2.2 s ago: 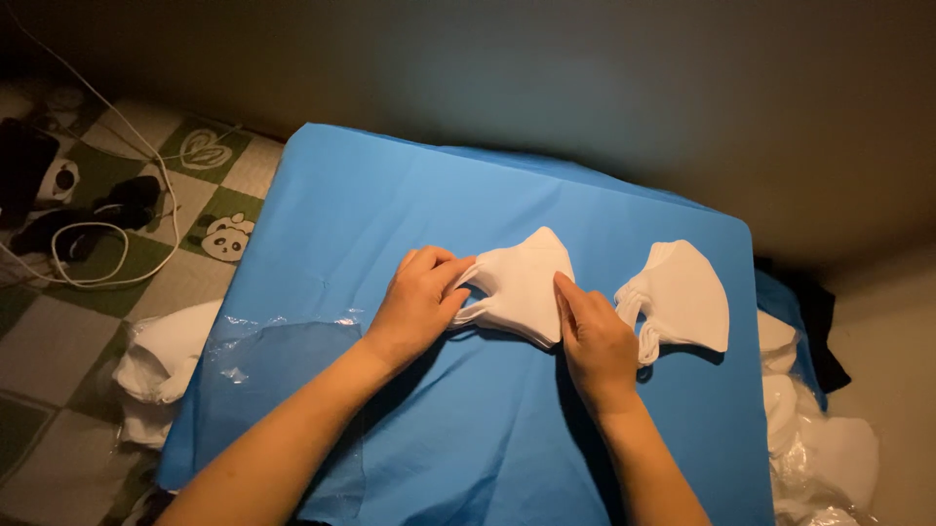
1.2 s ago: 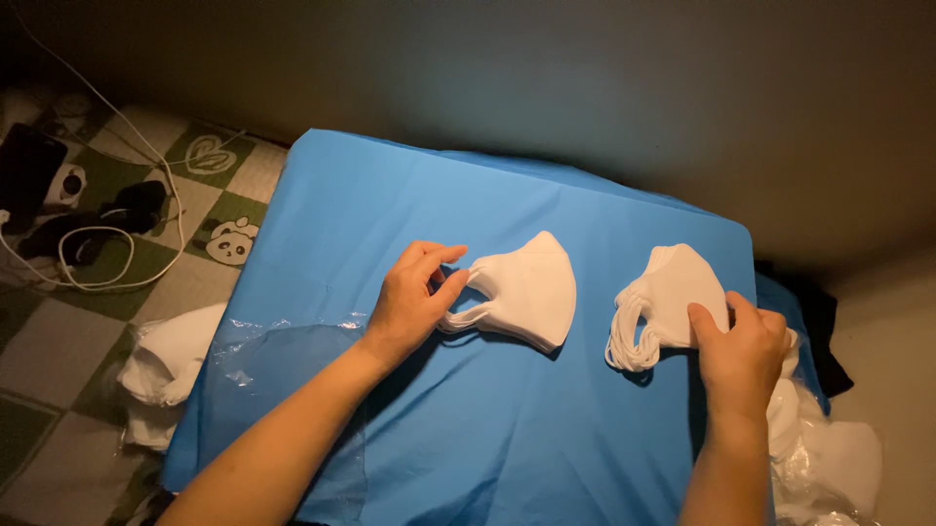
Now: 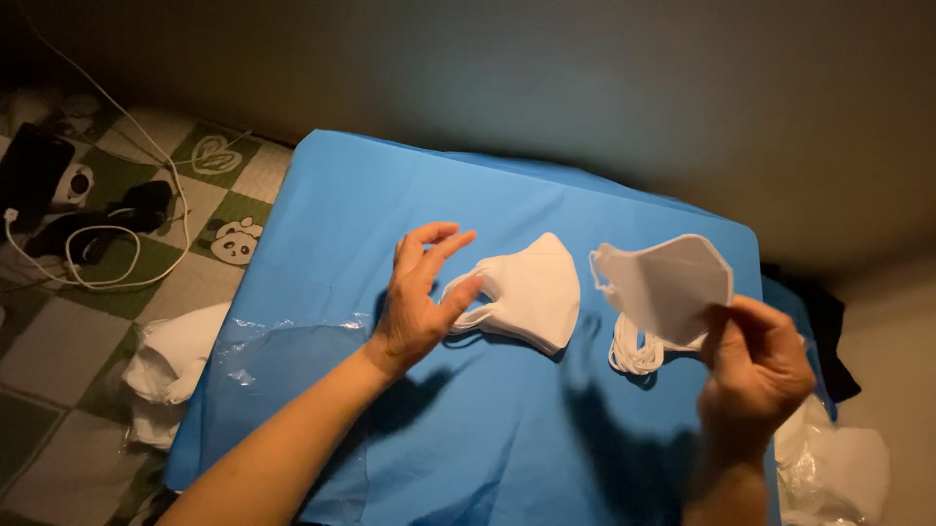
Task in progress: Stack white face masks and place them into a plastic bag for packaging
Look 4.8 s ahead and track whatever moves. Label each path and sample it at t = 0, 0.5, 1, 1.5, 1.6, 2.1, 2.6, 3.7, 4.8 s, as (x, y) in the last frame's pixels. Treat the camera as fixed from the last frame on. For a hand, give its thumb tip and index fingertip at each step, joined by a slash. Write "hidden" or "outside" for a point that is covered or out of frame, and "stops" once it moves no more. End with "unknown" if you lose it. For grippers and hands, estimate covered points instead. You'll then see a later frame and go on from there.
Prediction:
white face mask: (673, 288) (547, 286) (534, 288) (534, 291) (534, 289) (536, 290) (536, 290) hidden hidden
white face mask: hidden (691, 296) (691, 296) (691, 296) (691, 296) (691, 296) (693, 294) (538, 288) (533, 287)
left hand: (477, 281)/(469, 238) (486, 288)/(491, 249) (475, 275)/(478, 256) (468, 293)/(480, 265) (464, 289)/(479, 267) (474, 276)/(463, 246) (467, 268)/(463, 246) (471, 275)/(481, 252) (466, 268)/(462, 239)
right hand: (723, 312)/(728, 302) (595, 309)/(611, 272) (581, 301)/(577, 275) (578, 312)/(566, 283) (580, 312)/(566, 284) (669, 294)/(682, 270) (698, 311)/(736, 294) (582, 302)/(582, 272) (688, 310)/(732, 302)

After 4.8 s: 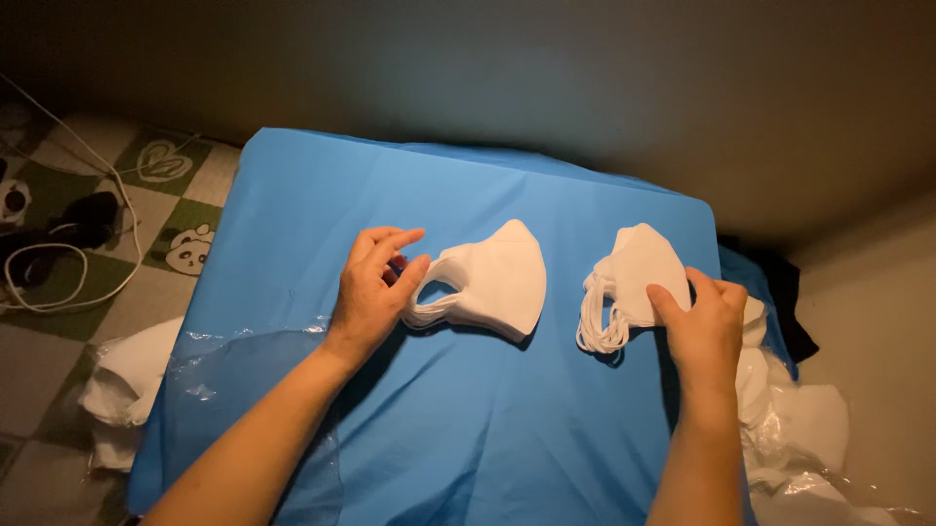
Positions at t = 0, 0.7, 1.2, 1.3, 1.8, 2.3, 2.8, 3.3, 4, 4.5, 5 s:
white face mask: (648, 275) (553, 273) (490, 267) (487, 270) (483, 276) (479, 269) (479, 269) (479, 269) (479, 269) hidden hidden
white face mask: hidden (631, 275) (631, 275) (631, 275) (631, 275) (631, 275) (639, 273) (644, 273) (544, 276) (492, 268) (489, 268)
left hand: (426, 261)/(420, 232) (451, 314)/(443, 231) (430, 258)/(431, 231) (433, 262)/(436, 237) (429, 277)/(442, 255) (429, 263)/(420, 231) (423, 260)/(419, 233) (423, 262)/(423, 235) (442, 304)/(441, 218) (441, 276)/(430, 226) (443, 271)/(450, 237)
right hand: (648, 286)/(690, 275) (614, 302)/(616, 283) (547, 281)/(553, 247) (543, 282)/(545, 251) (538, 292)/(525, 269) (660, 288)/(719, 250) (672, 293)/(688, 285) (694, 289)/(689, 275) (621, 287)/(614, 273) (545, 274)/(550, 243) (535, 280)/(524, 257)

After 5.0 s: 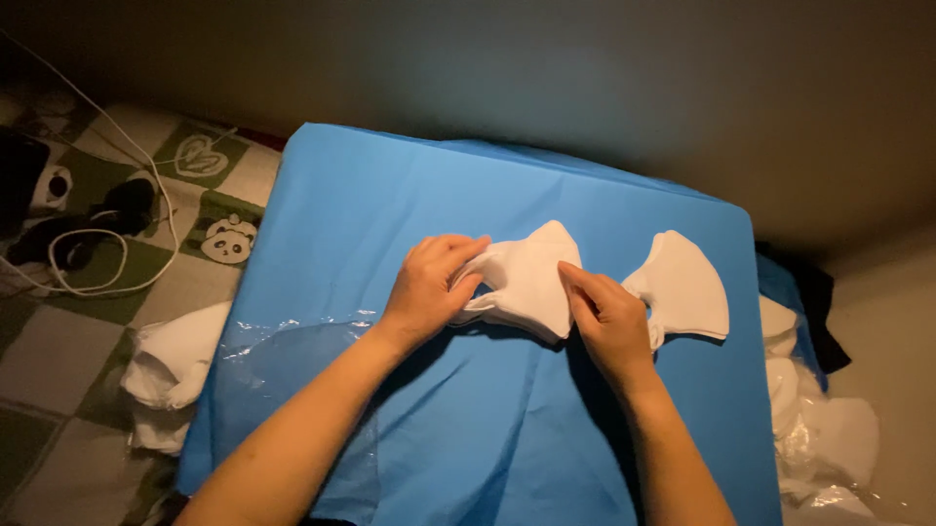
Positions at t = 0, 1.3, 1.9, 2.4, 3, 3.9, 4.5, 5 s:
white face mask: (684, 285) (684, 285) (684, 285) (684, 285) (648, 243) (699, 280) (704, 303) (528, 280)
left hand: (479, 277)/(488, 243) (462, 243)/(469, 201) (456, 246)/(462, 201) (459, 234)/(451, 193) (452, 238)/(443, 201) (456, 267)/(460, 237) (458, 276)/(460, 234) (465, 279)/(468, 242)
right hand: (573, 289)/(563, 266) (723, 162)/(732, 151) (654, 293)/(665, 280) (685, 153)/(688, 105) (665, 259)/(694, 247) (730, 316)/(755, 294) (735, 351)/(735, 305) (569, 309)/(563, 277)

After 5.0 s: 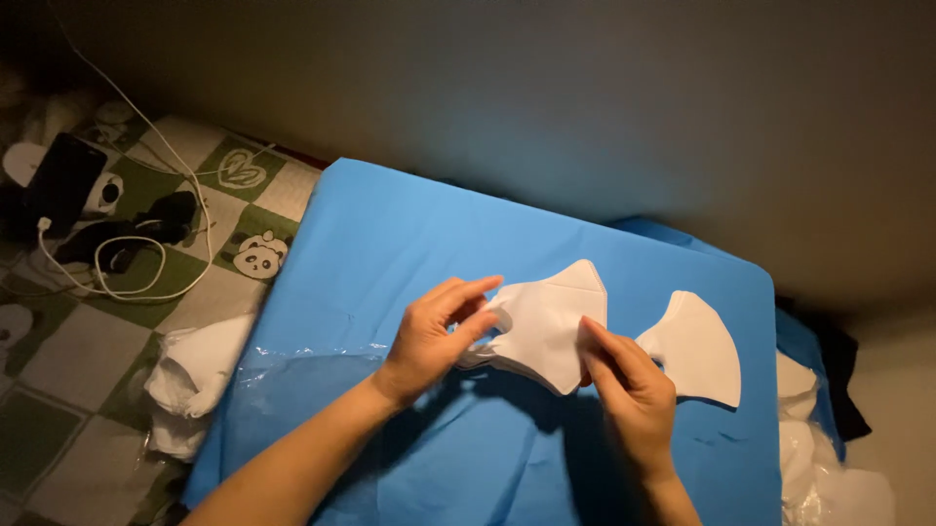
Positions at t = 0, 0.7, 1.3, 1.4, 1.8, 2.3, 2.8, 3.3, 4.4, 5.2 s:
white face mask: (695, 346) (695, 346) (695, 346) (695, 346) (695, 346) (702, 345) (705, 345) (568, 340) (552, 321) (552, 321)
left hand: (494, 317)/(499, 282) (484, 323)/(498, 298) (469, 315)/(501, 295) (474, 318)/(501, 295) (494, 314)/(495, 286) (488, 304)/(494, 285) (491, 303)/(493, 285) (512, 361)/(519, 287) (485, 308)/(485, 270) (483, 299)/(488, 264)
right hand: (590, 353)/(586, 323) (593, 359)/(585, 327) (588, 358)/(578, 321) (587, 357)/(577, 320) (677, 350)/(683, 314) (716, 365)/(736, 353) (746, 361)/(749, 348) (614, 374)/(605, 347) (675, 344)/(685, 316) (727, 364)/(730, 357)

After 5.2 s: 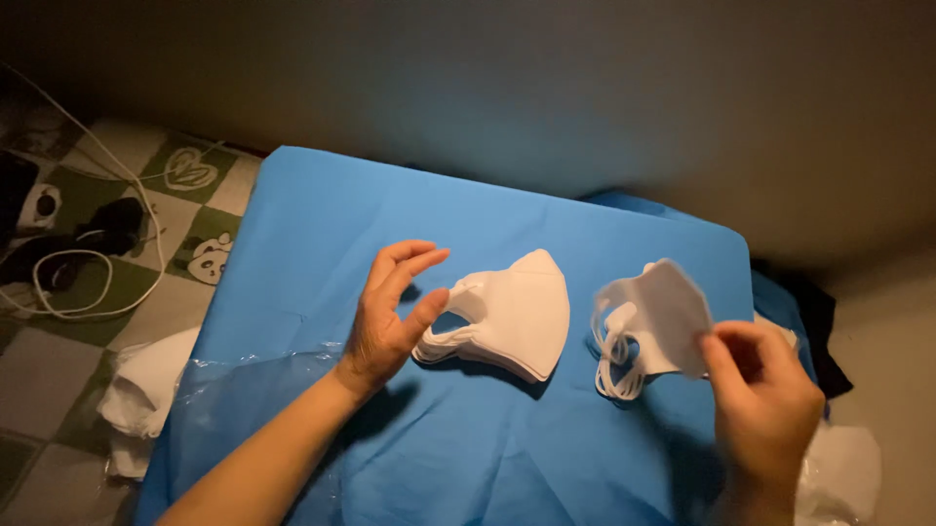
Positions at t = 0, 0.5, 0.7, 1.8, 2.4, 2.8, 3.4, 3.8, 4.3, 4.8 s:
white face mask: (663, 316) (530, 319) (519, 317) (521, 315) (521, 315) (521, 315) hidden hidden hidden hidden
white face mask: hidden (667, 325) (667, 325) (665, 323) (672, 322) (560, 329) (523, 315) stops
left hand: (441, 295)/(445, 256) (445, 307)/(452, 267) (447, 303)/(455, 275) (449, 302)/(450, 271) (452, 306)/(454, 271) (477, 395)/(474, 275) (445, 309)/(464, 288) (437, 311)/(465, 288) (454, 310)/(456, 275) (453, 307)/(456, 276)
right hand: (709, 343)/(712, 335) (571, 335)/(591, 289) (565, 332)/(572, 295) (683, 339)/(712, 318) (727, 344)/(731, 337) (617, 351)/(627, 319) (570, 333)/(574, 299) (560, 335)/(552, 311) (666, 338)/(713, 303) (682, 346)/(704, 332)

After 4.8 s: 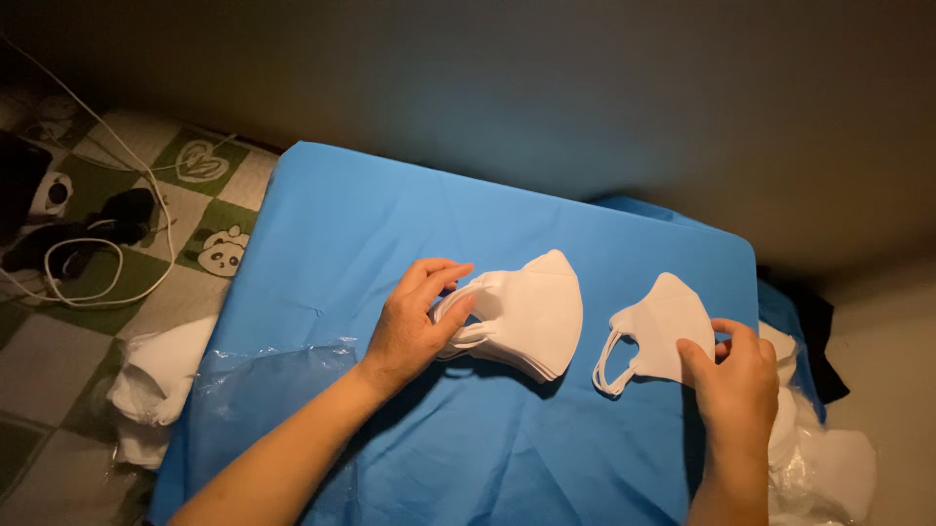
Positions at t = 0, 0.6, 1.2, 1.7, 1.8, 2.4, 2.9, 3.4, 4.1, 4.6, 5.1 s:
white face mask: (668, 327) (676, 322) (691, 318) (549, 329) (542, 319) (525, 314) stops
white face mask: hidden hidden (664, 344) (664, 344) (664, 344) (664, 344) (664, 344) (664, 344) (664, 344) (673, 342) (676, 329)
left hand: (468, 300)/(471, 270) (467, 299)/(469, 270) (471, 303)/(462, 253) (474, 324)/(487, 288) (466, 307)/(478, 278) (465, 299)/(475, 281) (471, 317)/(479, 283) (448, 310)/(477, 284) (466, 306)/(467, 272) stops
right hand: (688, 345)/(710, 331) (709, 334)/(719, 319) (747, 337)/(757, 330) (607, 343)/(620, 302) (596, 334)/(612, 292) (573, 330)/(572, 299) (575, 330)/(570, 302) (571, 329)/(565, 304) (693, 350)/(732, 318) (693, 351)/(714, 339) (726, 341)/(729, 323)

